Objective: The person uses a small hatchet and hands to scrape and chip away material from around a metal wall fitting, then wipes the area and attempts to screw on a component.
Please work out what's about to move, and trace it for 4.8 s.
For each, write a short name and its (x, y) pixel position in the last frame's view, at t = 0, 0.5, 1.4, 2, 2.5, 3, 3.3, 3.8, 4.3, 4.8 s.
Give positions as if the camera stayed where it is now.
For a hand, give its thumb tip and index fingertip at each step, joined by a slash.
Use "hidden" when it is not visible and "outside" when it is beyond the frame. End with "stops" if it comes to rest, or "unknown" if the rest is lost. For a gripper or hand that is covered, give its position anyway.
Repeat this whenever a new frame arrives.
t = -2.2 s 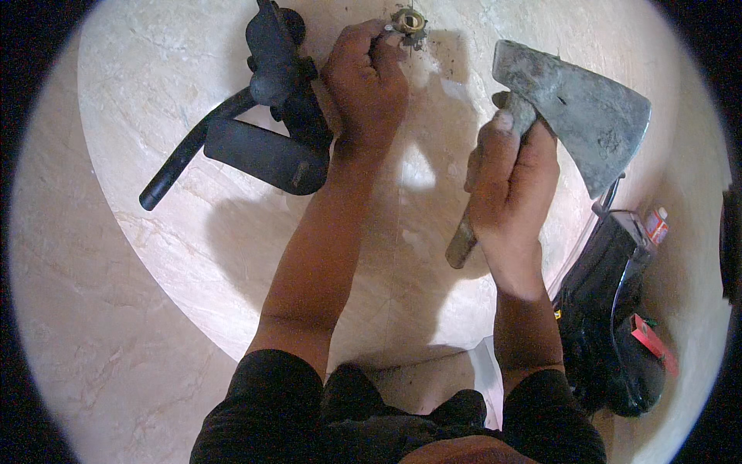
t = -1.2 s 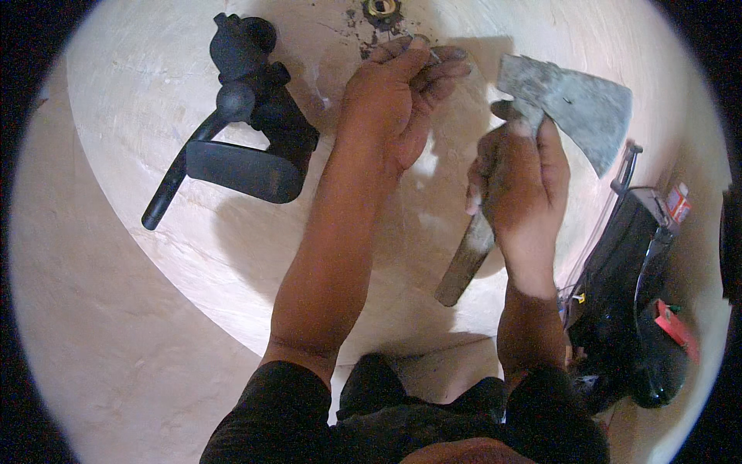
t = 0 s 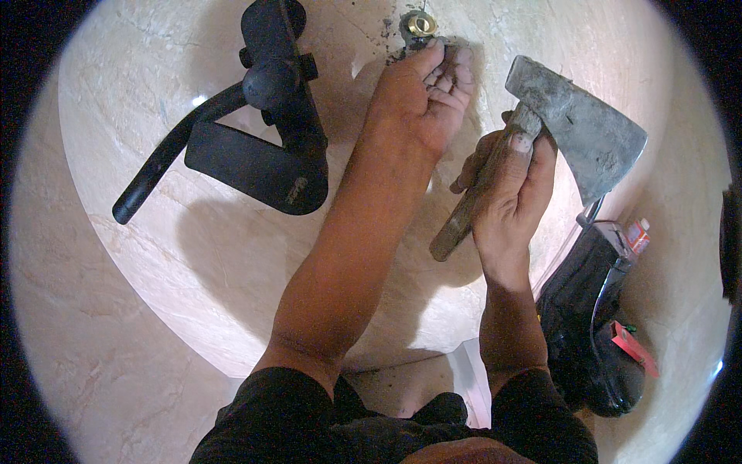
small hatchet with wooden handle: (527, 119) (500, 91) (508, 89) (500, 86) (529, 131) (507, 96) (509, 79) (475, 72) (492, 299) (451, 352)
small metal nail: (438, 42) (441, 43) (441, 37) (438, 38) (444, 43) (440, 36) (440, 37) (437, 72) (432, 117) (406, 37)
left hand: (427, 43)/(431, 38) (439, 42)/(450, 45) (430, 51)/(440, 42) (427, 47)/(436, 37) (435, 45)/(450, 43) (422, 37)/(438, 37) (429, 35)/(445, 34) (424, 37)/(441, 36) (437, 132)/(439, 116) (411, 37)/(416, 14)
right hand: (516, 136)/(501, 122) (491, 105)/(486, 102) (485, 100)/(486, 97) (477, 96)/(477, 94) (512, 144)/(505, 141) (487, 108)/(478, 110) (481, 88)/(482, 89) (469, 92)/(471, 91) (485, 306)/(475, 307) (445, 364)/(446, 363)

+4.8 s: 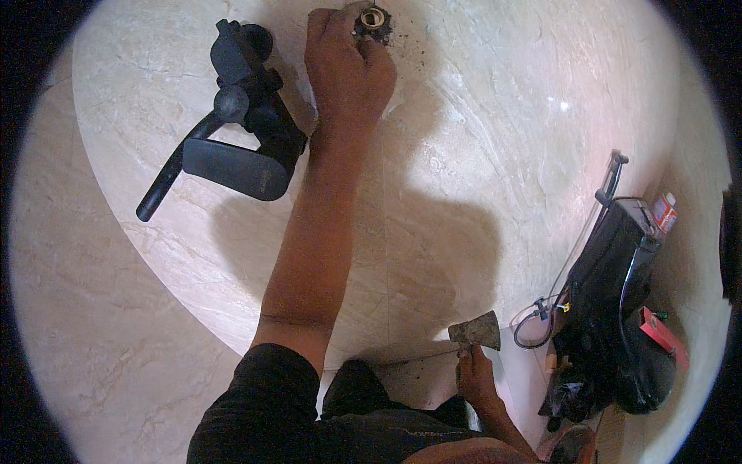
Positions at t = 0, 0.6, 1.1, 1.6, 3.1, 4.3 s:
small hatchet with wooden handle: (471, 342) (442, 328) (457, 353) (472, 346) (466, 25) (442, 17)
small metal nail: (358, 35) (354, 42) (351, 48) (281, 225) (396, 3) (392, 2)
left hand: (361, 34)/(363, 12) (355, 42)/(364, 9) (357, 61)/(361, 29) (273, 207)/(275, 188) outside outside
right hand: (463, 354)/(466, 354) (440, 343)/(441, 341) (453, 365)/(452, 366) (469, 358)/(468, 360) (461, 40)/(465, 43) (437, 30)/(443, 39)

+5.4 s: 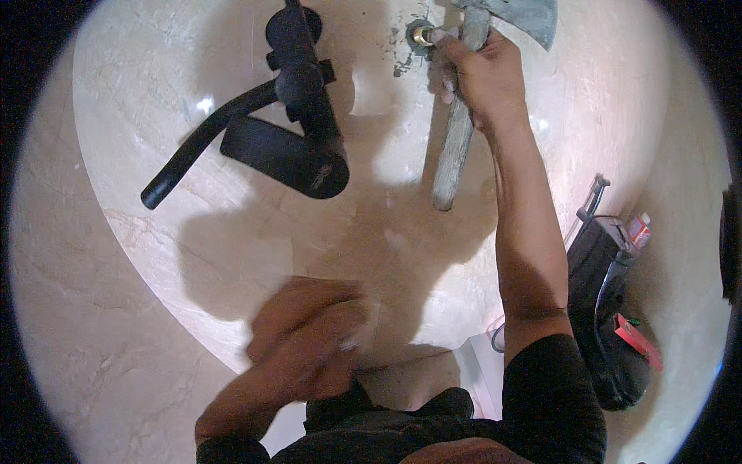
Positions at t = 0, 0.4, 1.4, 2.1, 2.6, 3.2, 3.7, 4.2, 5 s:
small hatchet with wooden handle: (477, 29) (510, 57) (525, 189) (473, 86) (457, 76) (474, 87) (466, 87) (482, 96) (460, 82)
small metal nail: (433, 115) (431, 152) (404, 36) (417, 38) hidden hidden hidden hidden hidden
left hand: (341, 311)/(344, 292) (437, 165)/(437, 149) (403, 45)/(404, 38) (414, 48)/(412, 41) (415, 59)/(410, 43) (414, 73)/(370, 14) (419, 74)/(361, 10) (413, 86)/(364, 18) (405, 88)/(364, 31)
right hand: (433, 37)/(441, 40) (484, 67)/(489, 77) (516, 203)/(507, 195) (464, 102)/(466, 91) (448, 89)/(452, 83) (458, 104)/(456, 83) (454, 105)/(452, 85) (455, 107)/(454, 85) (448, 102)/(452, 96)

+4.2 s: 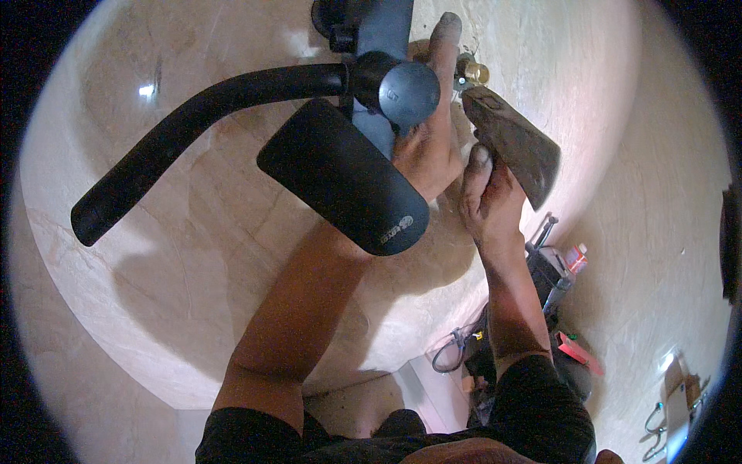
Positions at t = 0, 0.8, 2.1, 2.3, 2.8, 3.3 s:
small hatchet with wooden handle: (501, 142) (480, 122) (472, 302) (456, 296) (424, 279) (451, 327)
left hand: (448, 116)/(444, 31) (436, 116)/(434, 44) (409, 56)/(410, 56) (419, 51)/(421, 51) (411, 55)/(419, 65) (432, 75)/(445, 44)
right hand: (474, 146)/(473, 123) (466, 139)/(464, 132) (469, 310)/(457, 311) (455, 305)/(444, 306) (425, 289)/(416, 298) (447, 333)/(436, 337)

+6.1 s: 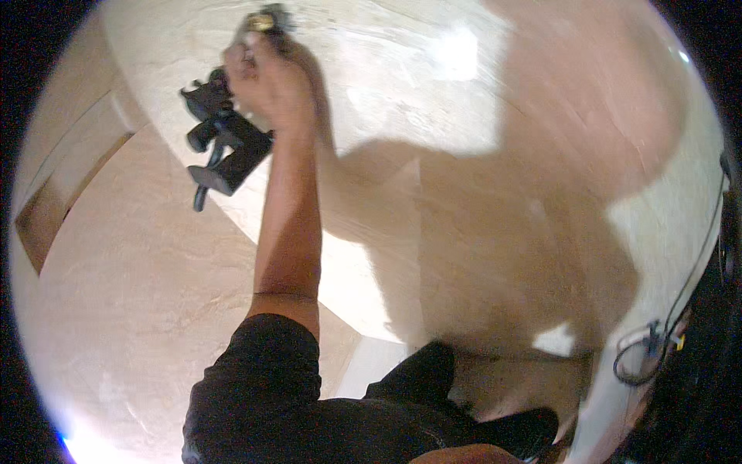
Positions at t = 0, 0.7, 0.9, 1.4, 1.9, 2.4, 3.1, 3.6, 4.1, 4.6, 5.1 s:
left hand: (256, 34)/(256, 28) (284, 35)/(278, 20) (277, 42)/(258, 24) (287, 45)/(263, 22) (292, 40)/(272, 17) (277, 38)/(265, 20) (268, 42)/(251, 20) unknown
right hand: (560, 390)/(564, 392) (569, 225)/(570, 206) (368, 9)/outside outside (302, 12)/(300, 10) (307, 14)/(307, 18) (307, 12)/(314, 20) (647, 312)/(646, 303) (536, 437)/(546, 437) outside (290, 131)/(280, 63)

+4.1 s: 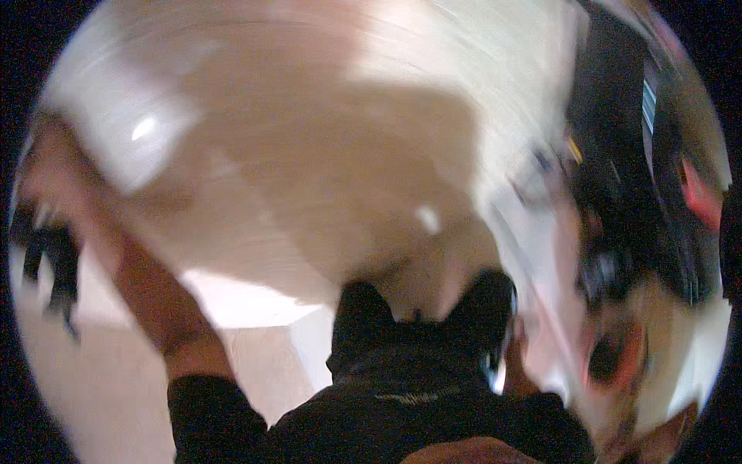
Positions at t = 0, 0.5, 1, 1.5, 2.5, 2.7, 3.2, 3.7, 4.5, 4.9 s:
small hatchet with wooden handle: hidden hidden outside outside outside outside outside (169, 3) stops
right hand: (510, 303)/(518, 300) (539, 317)/(547, 314) (249, 21)/outside (181, 25)/outside (182, 31)/outside (185, 36)/outside (184, 41)/outside (183, 44)/outside (185, 43)/outside (189, 36)/outside

